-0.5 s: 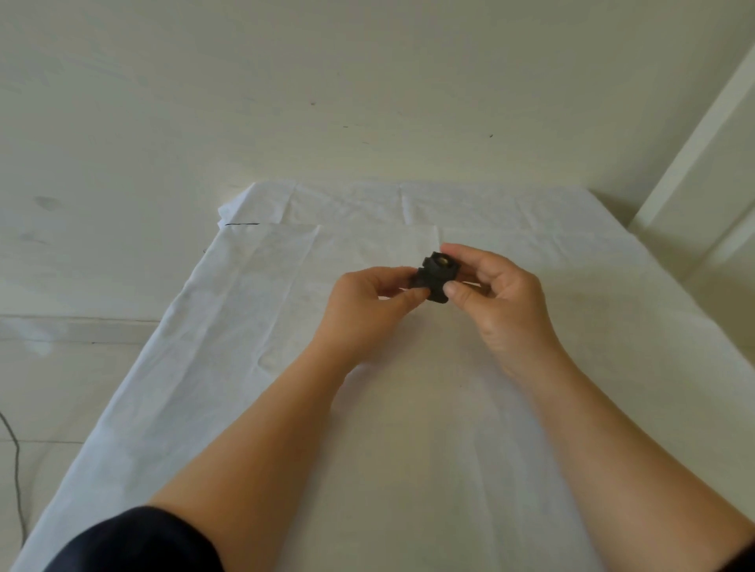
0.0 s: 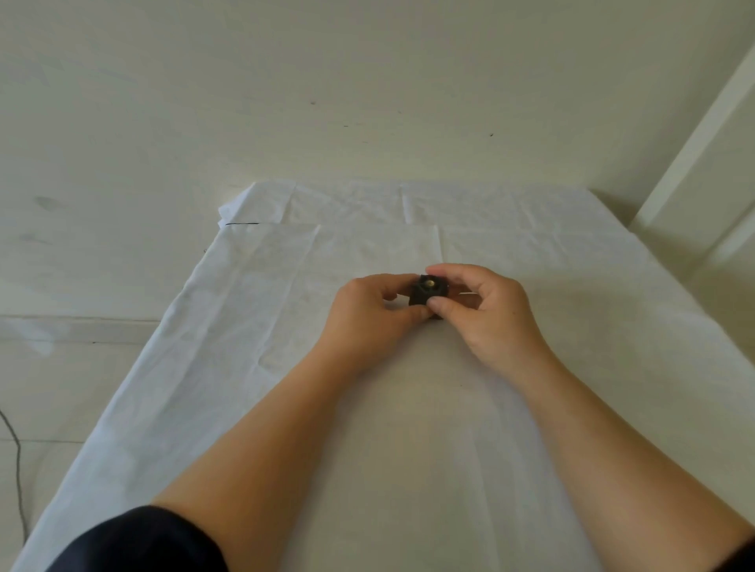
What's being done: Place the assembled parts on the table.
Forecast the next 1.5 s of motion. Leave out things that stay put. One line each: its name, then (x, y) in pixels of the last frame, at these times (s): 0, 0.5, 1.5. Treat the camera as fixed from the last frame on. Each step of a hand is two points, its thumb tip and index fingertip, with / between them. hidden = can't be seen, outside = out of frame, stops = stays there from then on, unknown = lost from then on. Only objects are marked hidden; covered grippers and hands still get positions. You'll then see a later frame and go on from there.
left hand: (436, 303)/(434, 276) (435, 313)/(435, 289) (427, 284)/(411, 260)
right hand: (430, 299)/(425, 265) (427, 306)/(427, 275) (482, 250)/(455, 263)

